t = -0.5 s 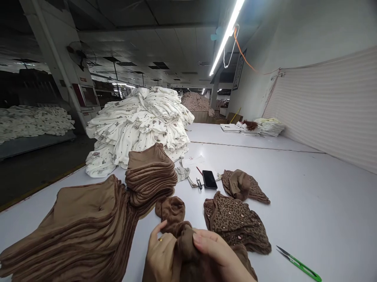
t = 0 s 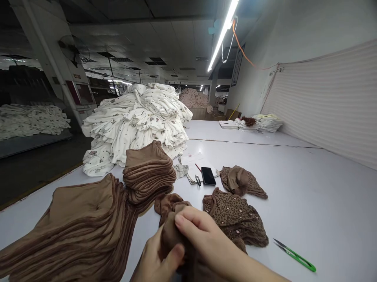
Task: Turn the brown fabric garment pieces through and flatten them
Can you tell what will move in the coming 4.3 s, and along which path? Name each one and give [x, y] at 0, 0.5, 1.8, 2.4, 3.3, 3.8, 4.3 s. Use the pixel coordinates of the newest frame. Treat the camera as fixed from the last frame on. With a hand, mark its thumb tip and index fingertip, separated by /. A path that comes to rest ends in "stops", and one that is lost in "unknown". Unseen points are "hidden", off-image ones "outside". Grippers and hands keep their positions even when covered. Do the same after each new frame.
plain brown fabric piece: [176, 235] [174, 226] [188, 243] [178, 236] [204, 271] outside [222, 277]
left hand: [176, 236]/[180, 228] [152, 207]/[159, 205] [177, 238]/[179, 225] [172, 233]/[176, 222] unknown
right hand: [176, 213]/[182, 238] [190, 244]/[187, 247] [202, 247]/[202, 260] [201, 268]/[196, 267] unknown

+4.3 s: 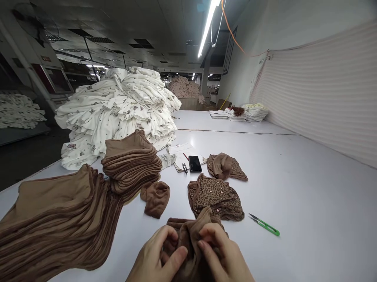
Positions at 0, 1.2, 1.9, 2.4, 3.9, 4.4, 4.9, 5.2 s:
plain brown fabric piece: [193, 247] hidden [190, 255] outside [191, 249] [167, 234] [146, 220] [145, 226]

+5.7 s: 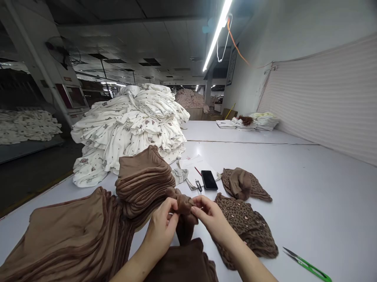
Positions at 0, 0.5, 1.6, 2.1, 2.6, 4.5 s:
plain brown fabric piece: [185, 215] [223, 268] outside outside [237, 269] outside
left hand: [177, 211]/[180, 211] [224, 258]/[232, 251] unknown
right hand: [194, 206]/[191, 204] [247, 258]/[242, 267] outside outside [299, 270]/[280, 260] unknown

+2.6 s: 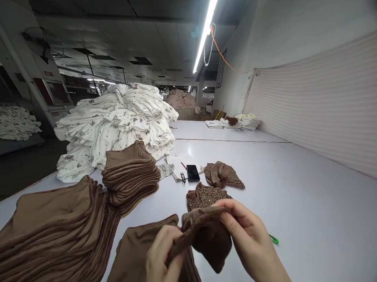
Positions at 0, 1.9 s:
plain brown fabric piece: [205, 235] [153, 269]

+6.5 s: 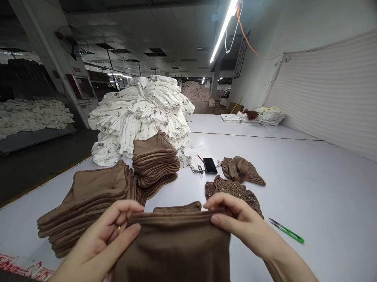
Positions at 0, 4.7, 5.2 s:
leopard-print brown fabric piece: [234, 191] [231, 204] [234, 208]
right hand: [212, 218]/[207, 212] [250, 191]/[252, 190] [239, 205]/[237, 212]

